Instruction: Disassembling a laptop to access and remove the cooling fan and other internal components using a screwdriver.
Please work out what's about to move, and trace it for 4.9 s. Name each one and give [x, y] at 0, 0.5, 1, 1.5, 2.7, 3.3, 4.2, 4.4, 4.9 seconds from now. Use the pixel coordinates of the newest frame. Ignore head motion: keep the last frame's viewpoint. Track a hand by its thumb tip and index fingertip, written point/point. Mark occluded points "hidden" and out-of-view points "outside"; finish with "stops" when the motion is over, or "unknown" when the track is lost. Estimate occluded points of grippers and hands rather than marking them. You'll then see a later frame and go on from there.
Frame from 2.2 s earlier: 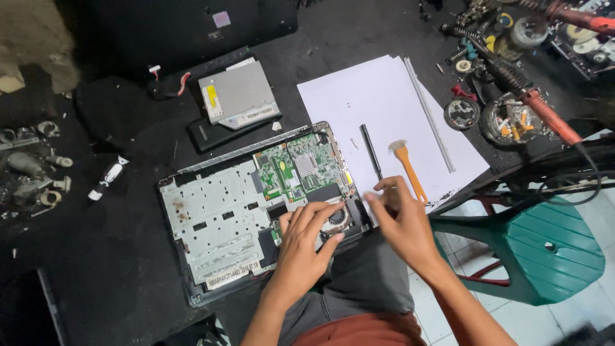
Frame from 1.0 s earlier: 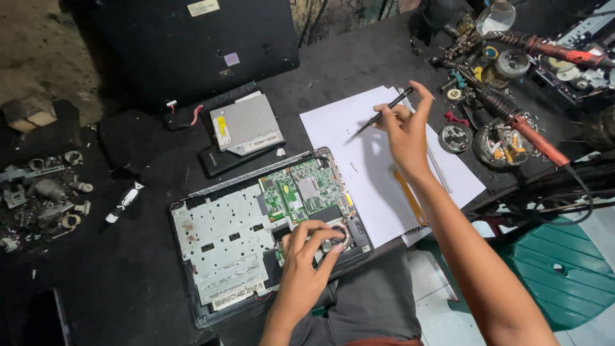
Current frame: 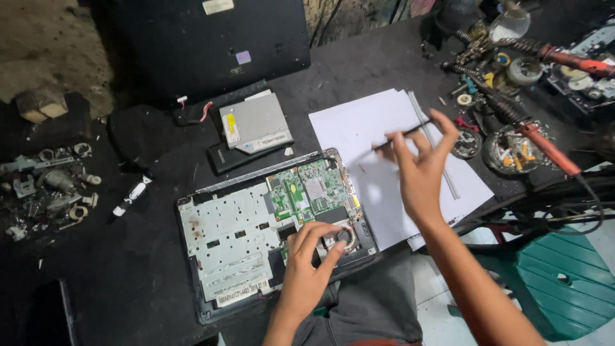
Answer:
black precision screwdriver: [404, 134] [374, 214] [402, 234] [390, 250] [407, 211] [387, 213] [383, 212] [383, 212] [372, 214]
left hand: [341, 245]/[341, 233] [341, 246]/[336, 233] [344, 247]/[341, 241] [341, 249]/[337, 246] [355, 252]/[350, 231] [354, 254]/[351, 229] [355, 254]/[353, 230] [355, 254]/[353, 230] [354, 245]/[354, 226]
right hand: [396, 136]/[427, 116] [378, 215]/[403, 189] [401, 238]/[439, 223] [385, 254]/[427, 255] [396, 218]/[428, 208] [377, 221]/[402, 213] [370, 224]/[397, 204] [378, 222]/[400, 207] [381, 220]/[386, 209]

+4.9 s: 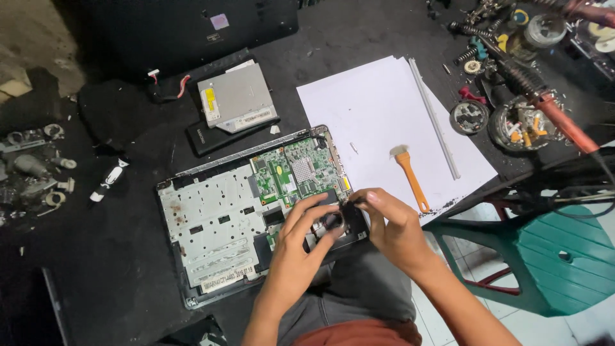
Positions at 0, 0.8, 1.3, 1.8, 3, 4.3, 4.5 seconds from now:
black precision screwdriver: [357, 200] [358, 202] [419, 208] [354, 309] [312, 327] [233, 283] [218, 297]
left hand: [338, 231]/[339, 212] [353, 109]/[345, 111] [339, 187]/[343, 182] [285, 283]/[294, 286] [273, 278]/[288, 276] [217, 280]/[208, 240] [214, 283]/[210, 239]
right hand: [369, 204]/[371, 195] [363, 211]/[374, 196] [391, 208]/[454, 204] [316, 314]/[322, 292] outside/[291, 297] [246, 287]/[221, 278] [226, 304]/[197, 312]

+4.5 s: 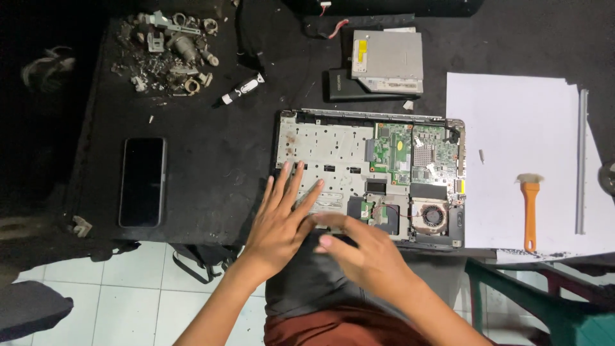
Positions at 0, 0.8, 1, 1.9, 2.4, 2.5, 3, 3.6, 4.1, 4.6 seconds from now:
black precision screwdriver: [327, 234] [329, 240] [335, 239] [333, 240] [333, 240] [338, 235] [333, 240] [341, 236] stops
right hand: [319, 244]/[320, 237] [345, 249]/[322, 246] [319, 248]/[328, 235] [327, 252]/[327, 238] [324, 252]/[335, 247] [325, 244]/[331, 235] [326, 254]/[329, 244] [356, 238]/[339, 236] [335, 245]/[328, 232] [346, 236]/[332, 234]

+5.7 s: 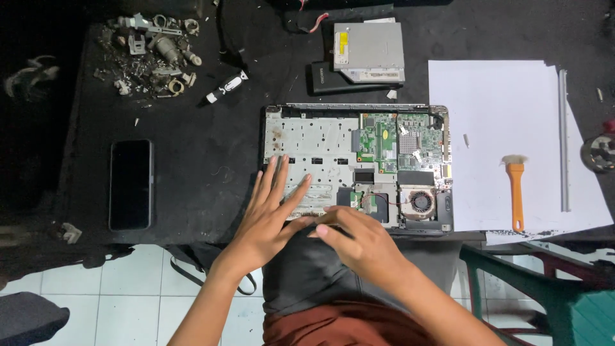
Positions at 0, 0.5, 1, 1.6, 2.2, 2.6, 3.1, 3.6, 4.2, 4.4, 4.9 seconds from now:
black precision screwdriver: [324, 226] [326, 227] [321, 221] [484, 161] [462, 174] [463, 174] [467, 170] [466, 170] [467, 172] [461, 172] [464, 169]
silver optical drive with yellow sticker: [368, 51] [368, 51] [368, 51] [368, 51] [370, 50] [388, 17] [490, 37] [467, 59] stops
flat black laptop battery with red cable: [336, 18] [336, 18] [336, 18] [336, 18] [336, 18] [336, 18] [336, 18] [336, 18] [356, 37] [353, 36] outside
left hand: [311, 222]/[313, 173] [312, 221]/[313, 173] [311, 221]/[314, 172] [360, 99]/[361, 62] [379, 91]/[388, 42] [389, 22]/[395, 8] [465, 49]/[505, 31] [462, 74]/[465, 72] [332, 17]/[320, 16] [332, 17]/[318, 17] outside
right hand: [324, 227]/[319, 229] [342, 225]/[330, 231] [343, 225]/[310, 223] [476, 178]/[514, 151] [456, 188]/[455, 169] [459, 187]/[453, 173] [462, 187]/[455, 175] [460, 187]/[455, 175] [461, 187]/[455, 176] [459, 188]/[455, 174] [464, 181]/[461, 177]

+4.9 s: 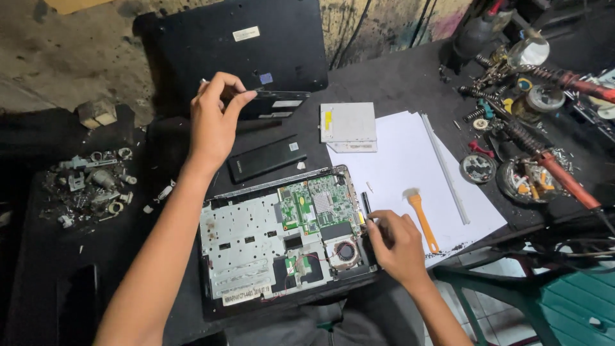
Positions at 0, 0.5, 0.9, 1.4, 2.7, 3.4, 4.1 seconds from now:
flat black laptop battery with red cable: [269, 105] [188, 272] outside [223, 265] [242, 259] [246, 258] [248, 258]
left hand: [250, 93]/[242, 97] [114, 227]/[134, 221] [273, 306]/[302, 308] [221, 326]/[263, 294] [263, 257]/[254, 225] stops
right hand: [370, 225]/[369, 221] [391, 227]/[387, 226] outside/[251, 301] [256, 237]/[262, 243] [292, 297]/[280, 286] [302, 292]/[292, 281] [310, 228]/[316, 224]

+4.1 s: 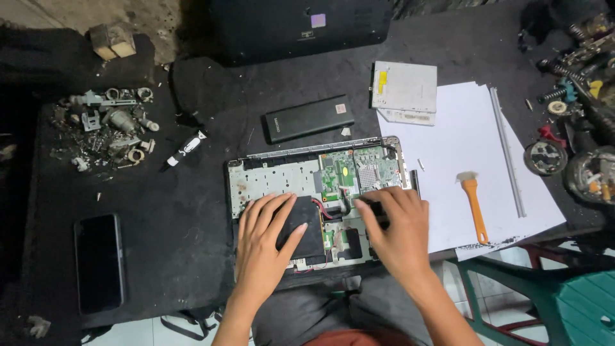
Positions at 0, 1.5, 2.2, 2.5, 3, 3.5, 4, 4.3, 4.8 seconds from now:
left hand: [303, 227]/[295, 196] [300, 227]/[295, 196] [301, 226]/[294, 196] [303, 226]/[298, 196] [324, 198]/[324, 195] [324, 196]/[320, 199] [315, 198]/[318, 198] [319, 197]/[320, 199] [259, 129]/[258, 132]
right hand: [357, 204]/[364, 200] [335, 203]/[340, 204] [334, 201]/[339, 201] [338, 199]/[338, 199] [347, 194]/[344, 195] [347, 194]/[342, 196] [347, 193]/[342, 195] [348, 194]/[343, 194] [425, 269]/[418, 258]

